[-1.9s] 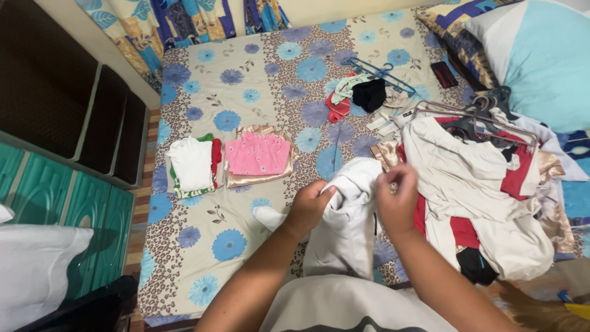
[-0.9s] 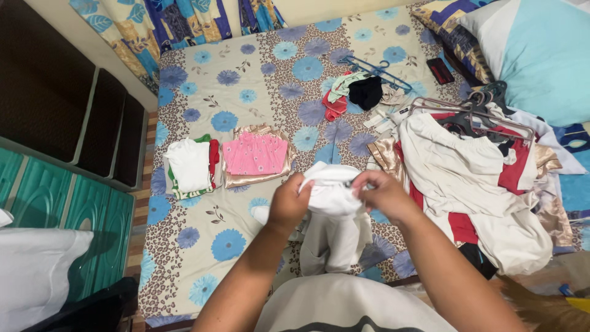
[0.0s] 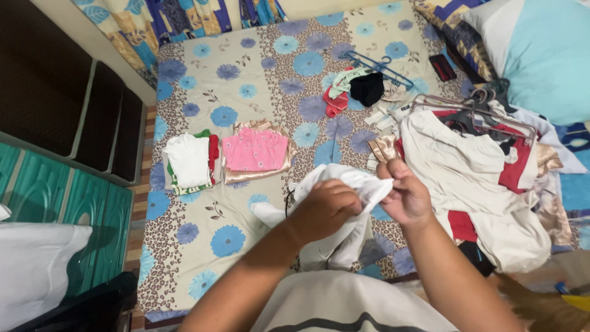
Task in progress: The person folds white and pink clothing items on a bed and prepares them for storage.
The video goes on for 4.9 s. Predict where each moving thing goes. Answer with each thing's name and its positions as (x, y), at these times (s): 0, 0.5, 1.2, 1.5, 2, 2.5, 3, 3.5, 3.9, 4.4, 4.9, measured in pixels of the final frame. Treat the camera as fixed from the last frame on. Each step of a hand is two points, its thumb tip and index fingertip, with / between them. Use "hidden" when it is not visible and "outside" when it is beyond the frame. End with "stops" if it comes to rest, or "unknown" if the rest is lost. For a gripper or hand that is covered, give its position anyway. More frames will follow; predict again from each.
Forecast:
left hand: (355, 210)/(350, 210) (350, 205)/(347, 207) (342, 188)/(340, 184) (348, 209)/(342, 202) (352, 204)/(357, 197) (335, 178)/(333, 178) (347, 182)/(344, 178) (344, 193)/(351, 189) (328, 182)/(338, 177) (336, 185)/(343, 181) (331, 192)/(331, 178)
right hand: (397, 183)/(400, 179) (386, 196)/(389, 192) (369, 185)/(363, 177) (361, 192)/(351, 187) (352, 203)/(342, 201) (376, 189)/(371, 180) (352, 196)/(353, 188) (394, 178)/(372, 179) (374, 189)/(369, 183) (353, 202)/(358, 205) (355, 192)/(360, 186)

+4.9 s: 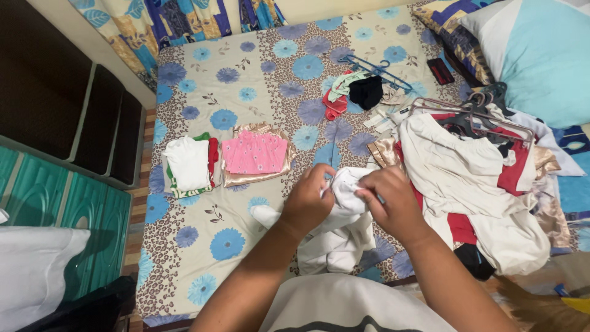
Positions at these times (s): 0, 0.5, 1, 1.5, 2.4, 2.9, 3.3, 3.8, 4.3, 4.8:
white hoodie: (336, 232) (338, 233) (335, 233) (336, 235) (346, 233) (340, 236) (328, 218) (342, 228) stops
left hand: (332, 192)/(332, 178) (334, 180)/(342, 177) (338, 180)/(339, 183) (339, 190)/(339, 187) (343, 201)/(346, 196) (343, 201)/(344, 192) (284, 152)/(293, 140) (327, 174)/(330, 174) (324, 167)/(323, 172) (336, 177)/(338, 170)
right hand: (357, 193)/(362, 187) (354, 198)/(354, 189) (354, 200)/(361, 206) (348, 202)/(354, 200) (364, 191)/(362, 190) (366, 191)/(358, 186) (350, 221)/(351, 204) (361, 184)/(361, 165) (364, 181)/(362, 183) (370, 181)/(370, 184)

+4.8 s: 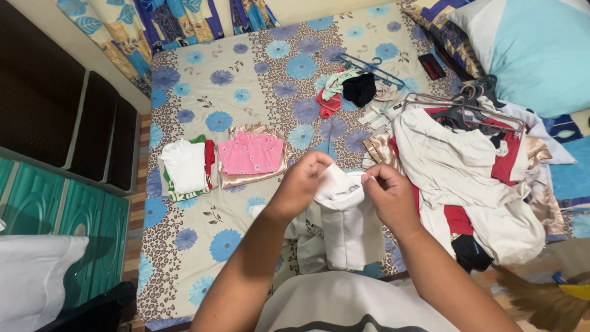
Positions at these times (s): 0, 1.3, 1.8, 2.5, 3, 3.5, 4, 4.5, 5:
white hoodie: (339, 229) (340, 225) (339, 234) (393, 215) (340, 190) (345, 195) (350, 198) (350, 212) (357, 216)
left hand: (330, 177)/(333, 170) (325, 159)/(326, 162) (353, 224)/(353, 199) (355, 234)/(349, 225) (286, 165)/(293, 174) (289, 175)/(289, 173) (313, 195)/(317, 193) (320, 183)/(317, 185) (337, 212)/(338, 198)
right hand: (365, 180)/(365, 183) (352, 206)/(349, 192) (406, 101)/(395, 92) (547, 57)/(504, 53) (589, 77)/(543, 74) (557, 75)/(527, 66) (423, 156)/(425, 138) (354, 186)/(347, 181) (367, 180)/(354, 179)

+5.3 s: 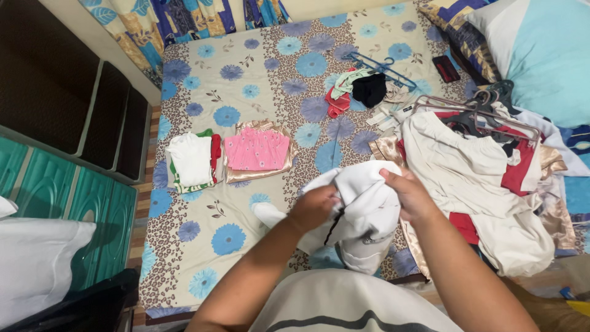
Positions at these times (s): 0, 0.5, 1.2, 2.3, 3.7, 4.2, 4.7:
white hoodie: (361, 214) (353, 216) (347, 223) (344, 179) (259, 211) (269, 204) (274, 189)
left hand: (333, 199)/(339, 191) (328, 178)/(330, 178) (325, 185)/(328, 156) (302, 190)/(301, 187) (186, 185)/(194, 168) (161, 169)/(173, 155) (161, 157)/(177, 142)
right hand: (383, 172)/(371, 171) (371, 180)/(373, 179) (350, 189)/(349, 190) (415, 115)/(433, 101) (303, 160)/(295, 168) (374, 178)/(369, 179) (402, 180)/(398, 174)

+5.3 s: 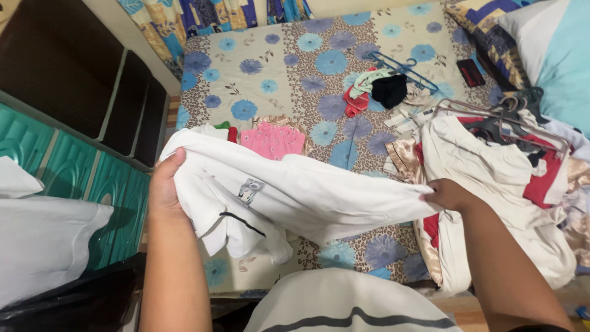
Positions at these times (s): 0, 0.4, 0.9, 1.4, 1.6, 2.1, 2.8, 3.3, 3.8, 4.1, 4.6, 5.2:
white hoodie: (290, 194) (298, 187) (299, 190) (300, 191) (303, 190) (297, 190) (294, 189) (292, 197) (312, 122) (310, 62) (305, 187) (311, 203)
left hand: (182, 150)/(193, 137) (206, 157)/(212, 142) (204, 161)/(215, 148) (204, 165)/(212, 152) (203, 164)/(214, 153) (188, 163)/(203, 152) (169, 157)/(188, 148) (171, 166)/(182, 168) (186, 84)/(193, 89) (176, 62)/(180, 62) (241, 226)/(236, 228) (250, 234)/(242, 236)
right hand: (421, 198)/(425, 192) (428, 183)/(426, 189) (426, 186)/(422, 184) (440, 178)/(436, 170) (429, 176)/(424, 173) (431, 171)/(423, 164) (434, 161)/(420, 164) (412, 183)/(419, 157) (461, 63)/(465, 55) (488, 34)/(497, 16) (402, 214)/(408, 209) (401, 229)/(408, 235)

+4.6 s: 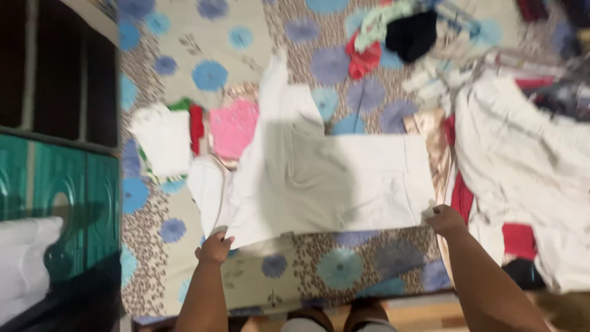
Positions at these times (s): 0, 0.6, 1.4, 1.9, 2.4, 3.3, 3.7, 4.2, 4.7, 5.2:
white hoodie: (309, 180) (316, 195) (315, 193) (310, 202) (314, 190) (318, 193) (317, 191) (318, 193) (314, 219) (300, 221)
left hand: (232, 237)/(226, 237) (243, 243)/(235, 243) (263, 223)/(251, 218) (259, 226)/(253, 226) (273, 215)/(273, 210) (265, 234)/(268, 228) (279, 184)/(271, 181) (260, 153)/(255, 151) (266, 221)/(261, 223) (272, 226)/(268, 224)
right hand: (435, 218)/(443, 209) (431, 233)/(437, 236) (272, 193)/(262, 187) (351, 178)/(347, 176) (405, 202)/(404, 198) (406, 228)/(401, 218) (407, 186)/(409, 175) (416, 167)/(415, 163) (402, 226)/(405, 222) (293, 157)/(291, 163)

